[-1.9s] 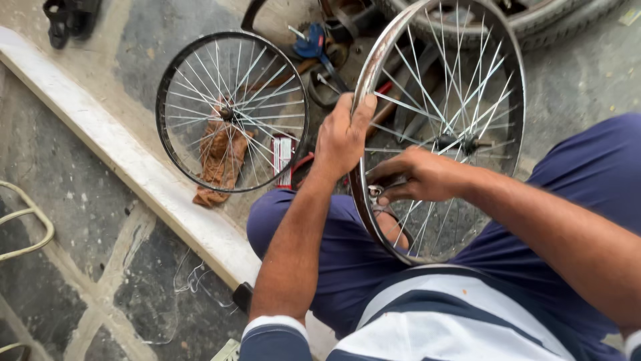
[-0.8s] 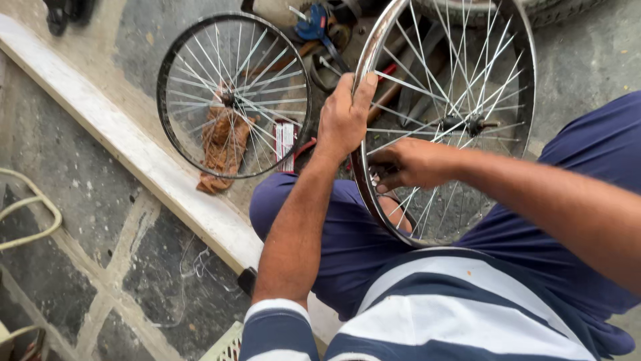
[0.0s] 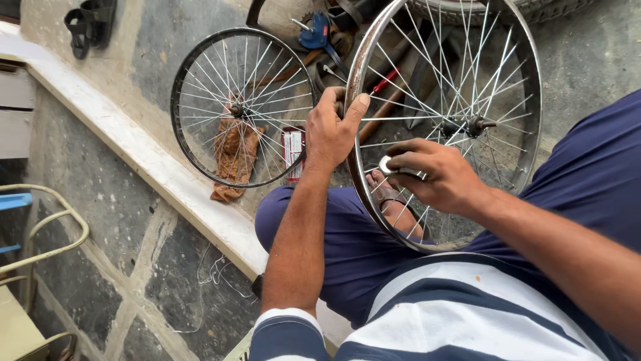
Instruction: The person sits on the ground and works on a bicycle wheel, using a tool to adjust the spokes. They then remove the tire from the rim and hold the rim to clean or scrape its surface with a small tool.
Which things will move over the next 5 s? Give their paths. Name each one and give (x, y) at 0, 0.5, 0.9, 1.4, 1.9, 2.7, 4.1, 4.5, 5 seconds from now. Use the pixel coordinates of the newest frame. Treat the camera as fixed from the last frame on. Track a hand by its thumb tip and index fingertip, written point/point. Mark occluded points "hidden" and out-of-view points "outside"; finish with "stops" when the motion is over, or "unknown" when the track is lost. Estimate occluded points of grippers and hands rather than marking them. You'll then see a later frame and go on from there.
small round metal spoke key: (388, 164) (372, 171) (373, 174) (376, 174) (375, 179) (378, 169) (376, 175) (379, 170) (371, 169)
left hand: (366, 97)/(350, 101) (367, 95)/(354, 103) (368, 95)/(358, 105) (370, 94)/(359, 103) (370, 94)/(359, 106) (366, 87)/(357, 108) (366, 89)/(360, 109) (364, 85)/(358, 102) (367, 82)/(359, 101)
right hand: (394, 183)/(388, 169) (374, 182)/(370, 169) (376, 183)/(373, 170) (376, 182)/(370, 159) (377, 179)/(376, 165) (378, 184)/(383, 172) (376, 188)/(368, 170) (376, 186)/(364, 166) (367, 173)/(372, 159)

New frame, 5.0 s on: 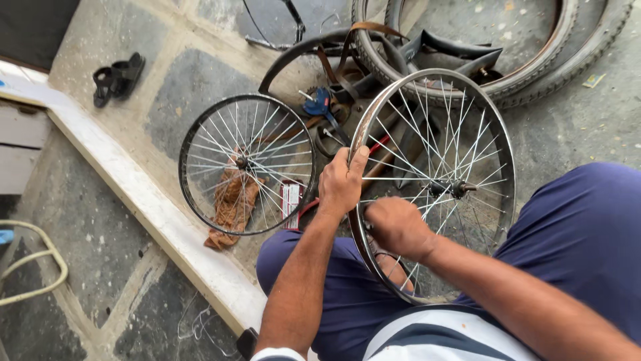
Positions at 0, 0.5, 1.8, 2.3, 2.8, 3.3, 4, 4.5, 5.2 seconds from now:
small round metal spoke key: (369, 225) (372, 219) (374, 189) (371, 191) (372, 185) (374, 192) (373, 188) (376, 191) (385, 206)
left hand: (364, 150)/(357, 164) (365, 147)/(358, 160) (367, 152)/(362, 166) (365, 153)/(358, 169) (364, 154)/(358, 169) (368, 153)/(357, 169) (371, 157)/(363, 172) stops
right hand: (364, 228)/(369, 215) (373, 233)/(358, 207) (376, 196)/(375, 173) (369, 201)/(367, 183) (369, 198)/(370, 182) (371, 193)/(369, 170) (382, 201)/(379, 187) (381, 189)/(370, 177) (385, 210)/(385, 202)

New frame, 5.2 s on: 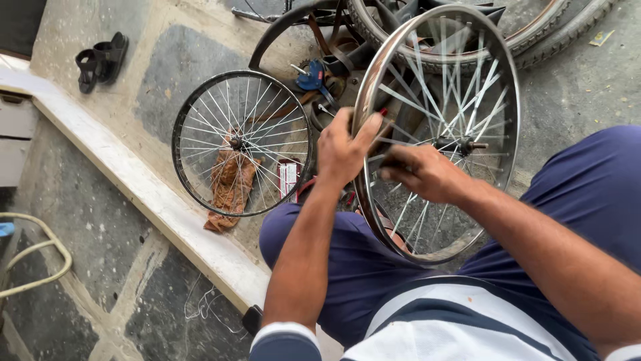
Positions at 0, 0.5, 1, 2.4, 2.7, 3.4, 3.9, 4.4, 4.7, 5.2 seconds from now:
rusty chrome spoked bicycle wheel: (442, 137) (446, 143) (446, 143) (448, 145) (447, 141) (446, 143) (446, 142) (437, 140) (432, 141) (433, 148)
small round metal spoke key: (385, 170) (381, 157) (375, 167) (376, 167) (377, 167) (378, 168) (382, 172) (385, 168) (386, 162) (387, 172)
left hand: (377, 116)/(365, 125) (362, 118)/(362, 145) (372, 123)/(359, 145) (374, 121)/(362, 143) (374, 122)/(362, 141) (373, 121)/(360, 143) (378, 122)/(365, 144) (376, 119)/(363, 136) (377, 120)/(367, 135) (377, 126)/(366, 142)
right hand: (385, 175)/(385, 167) (385, 157)/(377, 154) (376, 177)/(370, 166) (372, 181)/(370, 160) (376, 182)/(376, 158) (377, 179)/(380, 160) (374, 170)/(382, 159) (375, 173)/(373, 161) (386, 176)/(384, 157) (389, 177)/(382, 155)

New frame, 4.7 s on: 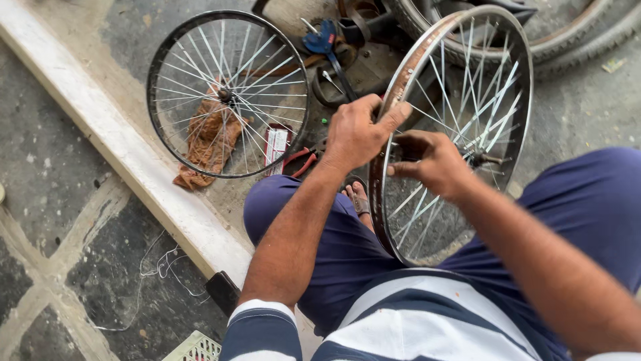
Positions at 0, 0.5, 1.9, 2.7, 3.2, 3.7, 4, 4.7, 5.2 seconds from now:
rusty chrome spoked bicycle wheel: (455, 143) (455, 150) (493, 156) (493, 144) (495, 150) (508, 137) (529, 149) (515, 193) (508, 193)
small round metal spoke key: (396, 153) (397, 164) hidden (447, 125) (469, 152) (465, 143) (517, 152) (559, 220) (558, 230)
left hand: (408, 107)/(387, 121) (407, 113)/(384, 128) (421, 128)/(398, 130) (443, 149)/(412, 143) (449, 155)/(432, 131) (455, 151)/(453, 114) (504, 157)/(499, 125) (509, 166)/(536, 169) (524, 172)/(530, 193)
right hand: (392, 168)/(393, 149) (400, 170)/(395, 146) (398, 164)/(396, 155) (440, 131)/(444, 121) (446, 146)/(461, 135) (444, 149)/(473, 113) (492, 150)/(518, 121) (543, 200)/(569, 190) (520, 216)/(536, 194)

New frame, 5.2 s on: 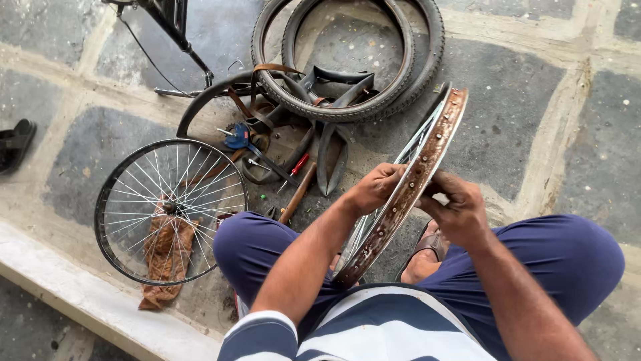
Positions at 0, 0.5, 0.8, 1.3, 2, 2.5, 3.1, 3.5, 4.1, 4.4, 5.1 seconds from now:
rusty chrome spoked bicycle wheel: (403, 189) (393, 188) (385, 180) (374, 179) (366, 182) (370, 176) (356, 187) (361, 184) (369, 179) stops
small round metal spoke key: (440, 199) (420, 193) (410, 172) hidden hidden hidden hidden hidden hidden hidden hidden
left hand: (405, 171)/(420, 185) (362, 145)/(389, 157) (402, 183)/(388, 118) (367, 242)/(353, 181) (379, 195)/(355, 130) (365, 243)/(344, 183) (376, 229)/(341, 167) (380, 230)/(351, 168) (384, 231)/(356, 169) (382, 218)/(351, 156) (370, 221)/(346, 159)
right hand: (415, 200)/(415, 180) (404, 200)/(400, 176) (410, 182)/(415, 166) (392, 179)/(378, 168) (388, 184)/(384, 175) (387, 175)/(377, 169) (381, 197)/(383, 183) (372, 188)/(369, 176) (379, 195)/(369, 172) (384, 194)/(377, 172) (383, 188)/(379, 174)

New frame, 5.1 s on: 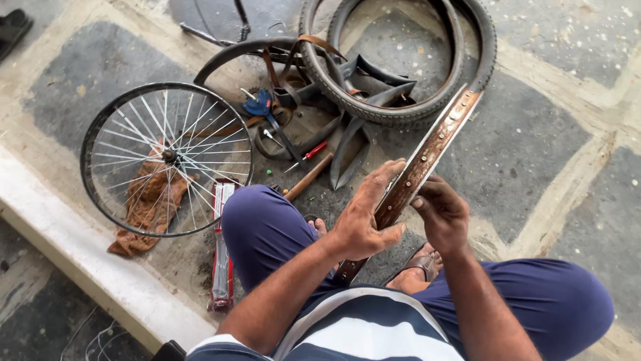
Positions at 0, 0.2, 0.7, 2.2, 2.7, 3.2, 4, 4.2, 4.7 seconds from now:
left hand: (402, 229)/(398, 162) (401, 229)/(396, 163) (409, 230)/(398, 163) (411, 230)/(401, 165) (412, 235)/(405, 171) (412, 229)/(402, 165) (411, 230)/(401, 166) (417, 215)/(405, 146) (394, 234)/(396, 165)
right hand: (414, 199)/(414, 185) (427, 181)/(415, 174) (411, 205)/(417, 191) (407, 208)/(403, 183) (400, 191)/(410, 172) (409, 189)/(421, 179) (414, 185)/(425, 181) (413, 198)/(413, 181) (423, 198)/(426, 184)

